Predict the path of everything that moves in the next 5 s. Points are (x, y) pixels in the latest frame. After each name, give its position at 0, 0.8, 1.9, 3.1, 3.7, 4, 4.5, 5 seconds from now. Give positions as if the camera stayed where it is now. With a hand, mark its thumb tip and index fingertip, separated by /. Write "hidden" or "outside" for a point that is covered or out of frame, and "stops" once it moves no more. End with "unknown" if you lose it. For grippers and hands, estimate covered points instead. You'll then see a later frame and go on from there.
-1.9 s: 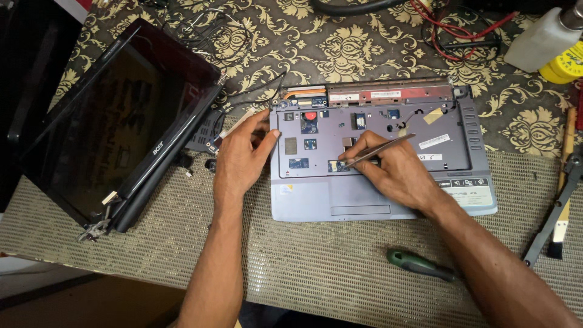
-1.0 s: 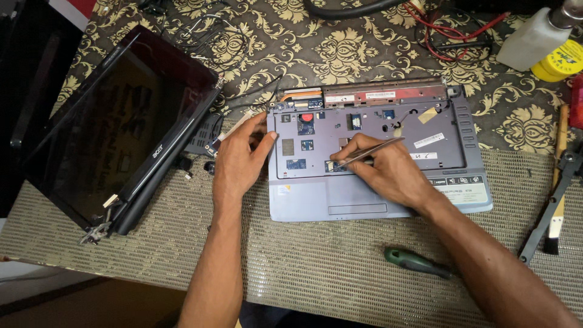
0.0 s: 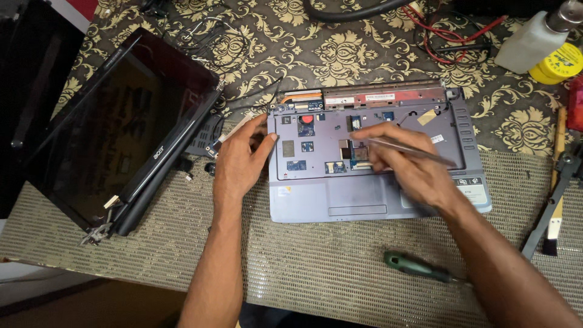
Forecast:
metal tweezers: (408, 150) (407, 197) (355, 168) (426, 170) (434, 153) (430, 156) (426, 148) (428, 145)
right hand: (377, 149)/(357, 143) (399, 181)/(377, 152) (356, 164)/(348, 160) (429, 147)/(411, 134) (416, 156)/(402, 153) (403, 164)/(391, 150) (401, 160)/(393, 155) (399, 155)/(393, 152)

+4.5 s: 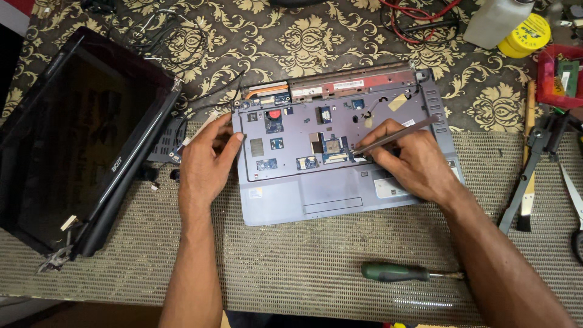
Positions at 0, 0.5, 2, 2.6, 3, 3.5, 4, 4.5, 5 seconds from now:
metal tweezers: (395, 136) (396, 132) (412, 129) (399, 136) (430, 124) (365, 152) (367, 159) (476, 111) hidden
right hand: (371, 150)/(363, 145) (369, 145)/(362, 142) (385, 145)/(375, 139) (371, 148)/(365, 145) (409, 138)/(392, 134) (371, 161)/(366, 155) (374, 164)/(367, 160) (478, 114)/(484, 107) (436, 124)/(447, 112)

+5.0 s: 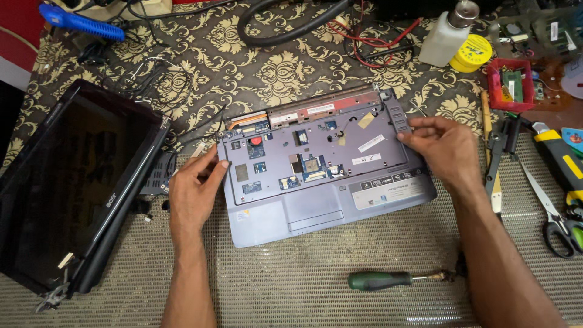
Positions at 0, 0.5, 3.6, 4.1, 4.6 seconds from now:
gray laptop palmrest cover: (322, 169) (332, 163) hidden (511, 154) (532, 170)
white ribbon cable with small blue board: (192, 157) hidden (122, 174) (155, 173) (250, 203)
left hand: (225, 164)/(215, 146) (222, 164)/(215, 148) (140, 182)/(145, 176) (175, 180)/(174, 175) (256, 206)/(253, 196)
right hand: (400, 138)/(410, 127) (417, 124)/(418, 108) unknown

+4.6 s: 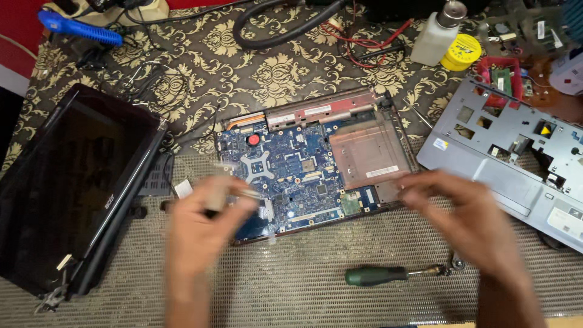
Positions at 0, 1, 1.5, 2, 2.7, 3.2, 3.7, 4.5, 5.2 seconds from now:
laptop base with blue motherboard: (315, 166) (315, 166) (317, 165) (312, 164) (279, 159) stops
white ribbon cable with small blue board: (246, 194) (191, 194) (216, 195) (203, 186) (171, 186) (239, 180) (278, 195) (292, 236) (292, 236)
small white module with black wire: hidden (426, 185) (426, 187) (418, 185) (382, 181) (342, 236) (334, 252) (378, 213) (373, 203)
left hand: (252, 200)/(250, 190) (213, 199)/(209, 187) (226, 199)/(220, 182) (214, 195)/(214, 186) (182, 190)/(174, 179) (236, 191)/(248, 181) (282, 212)/(285, 198) (259, 222)/(260, 209) (216, 207)/(214, 197)
right hand: (405, 200)/(397, 188) (438, 187)/(432, 176) (423, 191)/(429, 177) (415, 192)/(418, 179) (381, 189)/(383, 175) (367, 227)/(357, 223) (355, 245)/(345, 239) (386, 192)/(373, 187) (372, 182)/(362, 171)

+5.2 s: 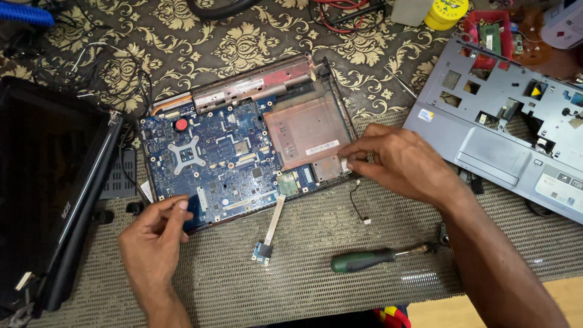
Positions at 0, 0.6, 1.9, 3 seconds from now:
left hand: (184, 206)/(181, 195) (184, 205)/(182, 196) (167, 208)/(161, 194) (167, 208)/(161, 195)
right hand: (351, 165)/(341, 153) (352, 175)/(348, 156) (351, 167)/(344, 157) (350, 154)/(355, 166)

